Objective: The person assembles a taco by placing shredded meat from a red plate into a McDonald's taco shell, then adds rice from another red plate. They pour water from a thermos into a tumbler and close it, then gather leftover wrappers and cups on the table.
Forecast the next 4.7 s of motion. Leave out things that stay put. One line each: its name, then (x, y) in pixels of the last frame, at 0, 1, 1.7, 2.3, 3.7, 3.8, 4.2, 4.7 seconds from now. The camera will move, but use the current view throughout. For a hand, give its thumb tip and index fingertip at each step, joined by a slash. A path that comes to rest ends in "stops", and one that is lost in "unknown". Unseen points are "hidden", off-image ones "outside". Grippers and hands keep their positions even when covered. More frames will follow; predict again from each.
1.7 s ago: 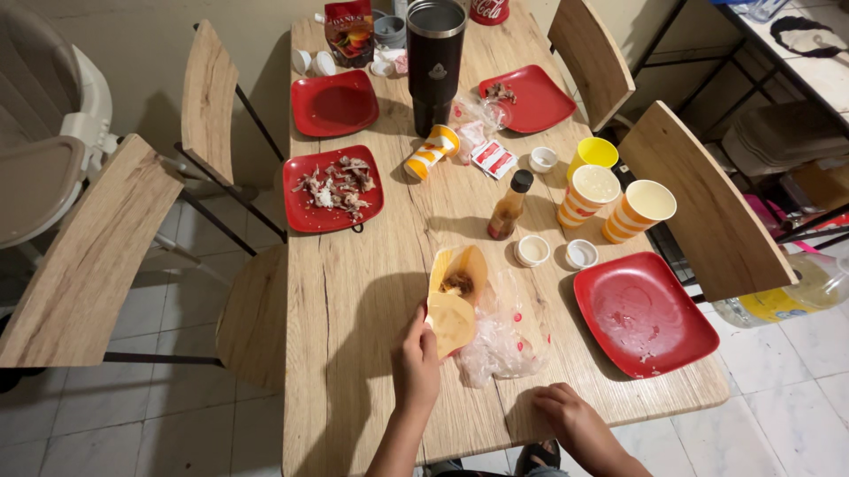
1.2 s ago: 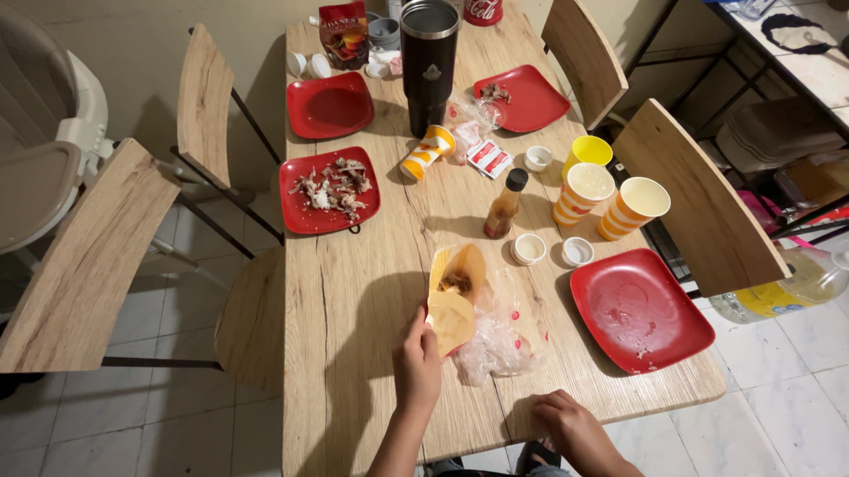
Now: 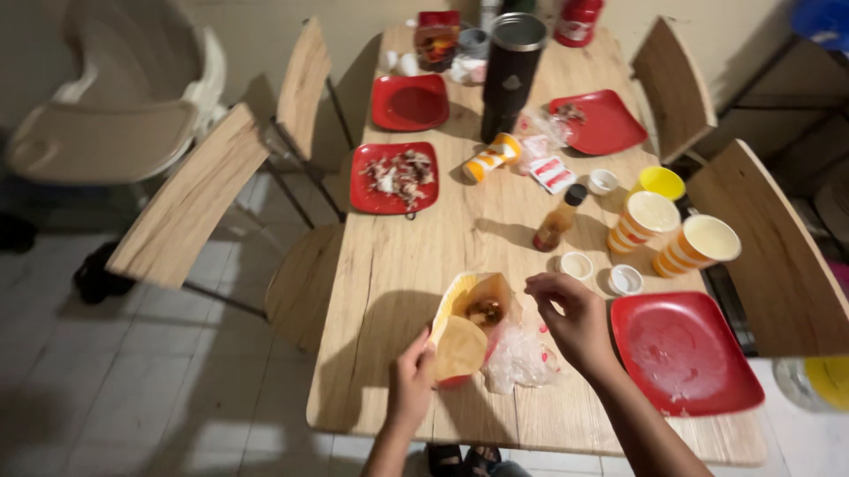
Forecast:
red McDonald's paper carton: (470, 329) (403, 314) (322, 233) (310, 221) (328, 228) (330, 228) (365, 239) (393, 250)
red square plate: (394, 178) (394, 178) (394, 178) (421, 196) (459, 267) (460, 265) (473, 238) (498, 251)
left hand: (433, 347)/(434, 328) (353, 313)/(362, 304) (279, 236)/(291, 229) (268, 229)/(277, 222) (289, 224)/(303, 216) (293, 223)/(307, 216) (332, 228)/(341, 221) (366, 241)/(375, 231)
right hand: (541, 301)/(533, 292) (504, 303)/(500, 297) (443, 205)/(446, 203) (462, 210)/(459, 214) (517, 270)/(517, 278) (524, 269)/(522, 276) (550, 225)/(545, 234) (571, 226)/(576, 229)

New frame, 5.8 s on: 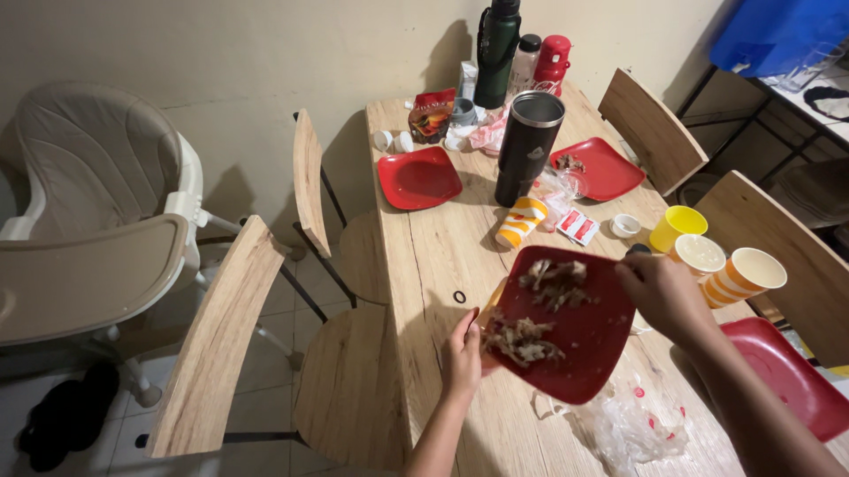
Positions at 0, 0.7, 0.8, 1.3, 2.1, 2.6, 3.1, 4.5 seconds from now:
red McDonald's paper carton: (488, 331) (489, 332) (490, 332) (496, 335) (505, 341) (511, 349) (516, 356) (516, 343)
red square plate: (560, 323) (558, 319) (556, 321) (558, 316) (574, 324) (572, 333) (567, 335) (623, 325)
left hand: (474, 322)/(475, 307) (499, 355)/(479, 314) (515, 373)/(479, 315) (526, 382)/(482, 319) (523, 383)/(491, 325) (531, 390)/(505, 329) (542, 401)/(518, 337) (530, 386)/(502, 327)
right hand: (618, 270)/(620, 270) (609, 265)/(613, 266) (611, 267)/(615, 270) (610, 262)/(617, 263) (620, 264)/(630, 261) (606, 272)/(622, 273) (603, 273)/(619, 279) (712, 294)/(713, 294)

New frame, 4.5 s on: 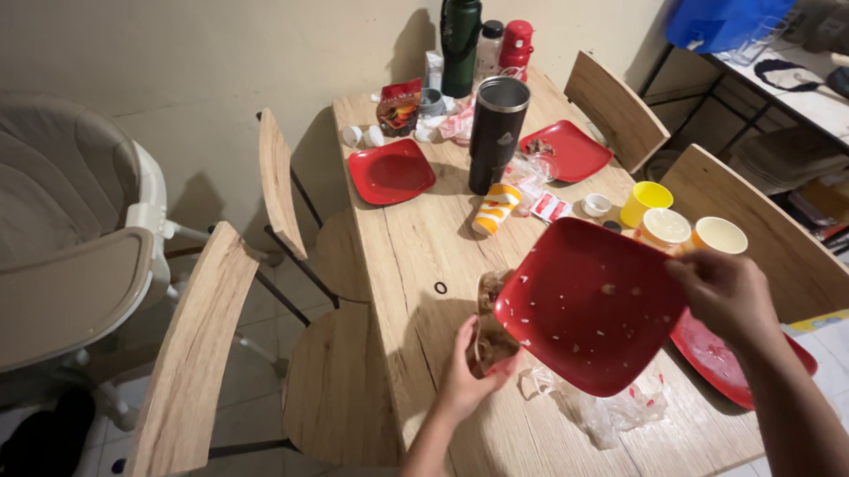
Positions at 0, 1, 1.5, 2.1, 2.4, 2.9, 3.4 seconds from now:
red McDonald's paper carton: (492, 331) (507, 340) (501, 350) (515, 348) (513, 349) (484, 351) (483, 339)
red square plate: (592, 305) (771, 362) (752, 346) (760, 345) (748, 343) stops
left hand: (508, 372)/(478, 317) (481, 375)/(486, 370) (485, 388)/(477, 358) (494, 400)/(499, 394) (495, 395)/(499, 389) (456, 383)/(459, 378) (443, 349)/(448, 348)
right hand: (674, 268)/(676, 267) (825, 441)/(814, 443) (745, 418)/(756, 427) (745, 405)/(760, 425) (719, 397)/(746, 421) (529, 350)/(525, 343) (621, 263)/(614, 257)

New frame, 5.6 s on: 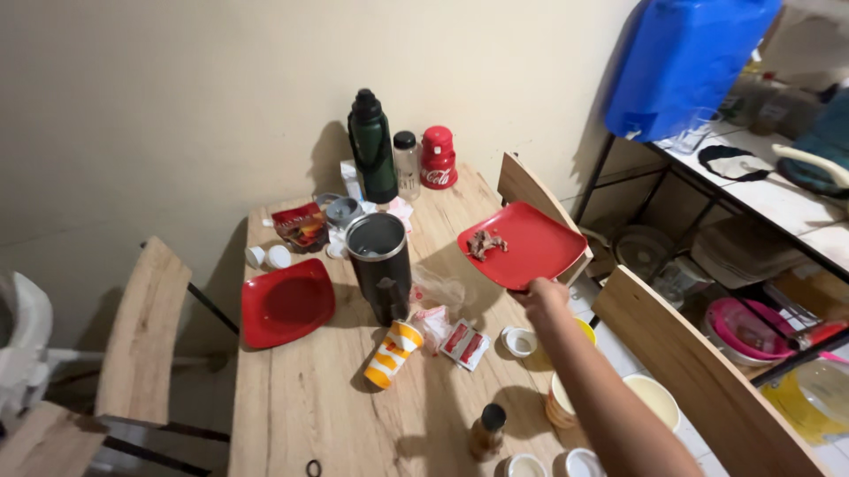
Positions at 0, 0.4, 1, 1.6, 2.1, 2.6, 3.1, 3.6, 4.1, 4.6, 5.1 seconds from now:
red square plate: (523, 246) (490, 341) outside outside outside outside outside outside outside outside outside
right hand: (527, 281)/(531, 271) (548, 397)/(535, 378) outside outside outside outside outside outside outside outside outside

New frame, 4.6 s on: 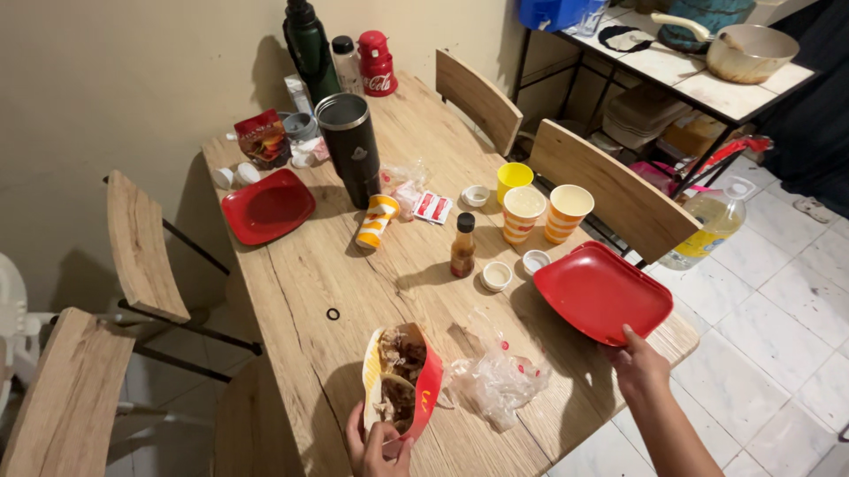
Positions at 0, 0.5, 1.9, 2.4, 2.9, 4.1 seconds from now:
red McDonald's paper carton: (402, 384) (402, 386) (531, 417) (815, 416) outside (611, 33)
left hand: (409, 443)/(392, 438) (407, 442)/(387, 443) (475, 464)/(467, 417) (749, 431)/(732, 376) (773, 279)/(766, 250) (598, 83)/(580, 68)
right hand: (631, 327)/(624, 332) (586, 354)/(599, 333) (557, 449)/(565, 396) outside outside (633, 39)/(615, 28)

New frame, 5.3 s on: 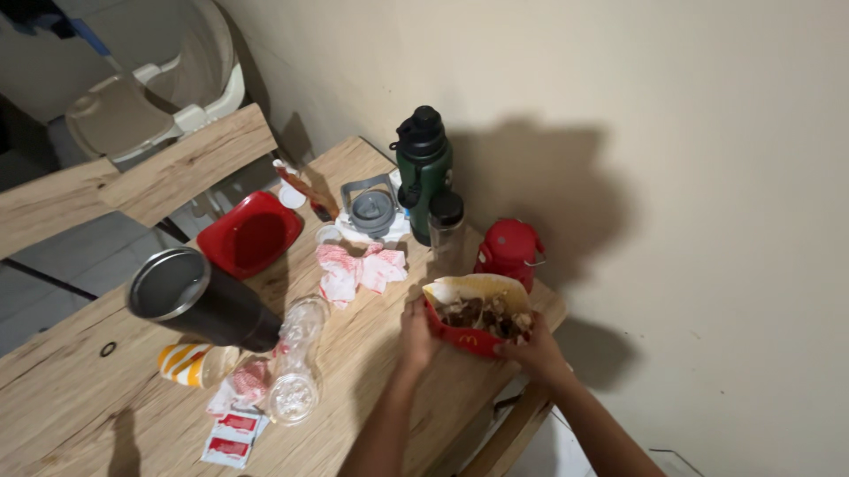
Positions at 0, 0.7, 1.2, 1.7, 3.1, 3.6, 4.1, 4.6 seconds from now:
red McDonald's paper carton: (479, 315) (445, 256) (444, 264) (423, 269) stops
black steel tumbler: (202, 302) (202, 302) (202, 302) (202, 302) (206, 278) (242, 256) (369, 290) (358, 289)
gray tumbler lid with handle: (371, 208) (380, 199) (375, 203) (381, 209) (385, 285) (393, 263) (408, 247) (399, 252)
left hand: (438, 327)/(425, 297) (392, 222)/(367, 182) (391, 217)/(358, 183) (388, 225)/(343, 188) (237, 278)/(149, 271) (268, 280)/(183, 243) (376, 330)/(321, 259) (369, 327)/(324, 259)
right hand: (498, 347)/(524, 310) (469, 292)/(495, 246) (480, 302)/(506, 263) (436, 284)/(464, 231) (352, 323)/(401, 233) (361, 310)/(401, 204) (397, 303)/(386, 200) (398, 310)/(378, 203)

